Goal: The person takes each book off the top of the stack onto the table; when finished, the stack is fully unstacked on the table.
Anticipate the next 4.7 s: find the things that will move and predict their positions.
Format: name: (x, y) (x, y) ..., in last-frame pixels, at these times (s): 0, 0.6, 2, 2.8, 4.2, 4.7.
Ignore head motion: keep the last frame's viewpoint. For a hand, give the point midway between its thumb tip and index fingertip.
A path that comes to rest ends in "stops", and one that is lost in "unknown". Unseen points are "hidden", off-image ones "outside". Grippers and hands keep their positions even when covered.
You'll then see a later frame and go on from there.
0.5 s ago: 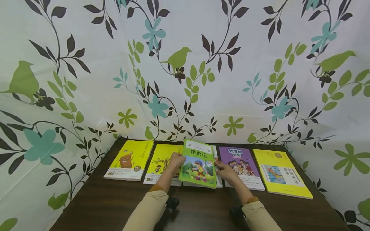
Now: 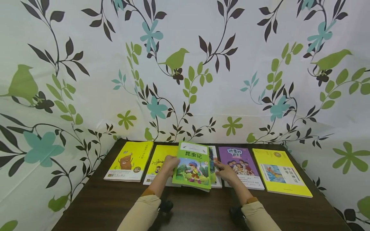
green book with cartoon child cover: (193, 166) (182, 166) (150, 189) (130, 205) (111, 214) (113, 205)
left hand: (178, 164) (167, 161) (135, 181) (118, 199) (88, 213) (116, 182)

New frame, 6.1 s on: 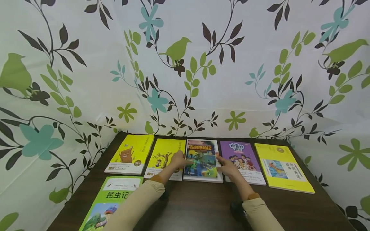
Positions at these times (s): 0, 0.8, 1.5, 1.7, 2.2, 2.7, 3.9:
dark blue dinosaur comic book: (201, 159) (197, 159) (195, 163) (193, 165) (185, 182) (173, 196) (163, 207)
left hand: (188, 164) (182, 162) (180, 164) (179, 166) (169, 182) (158, 197) (142, 217)

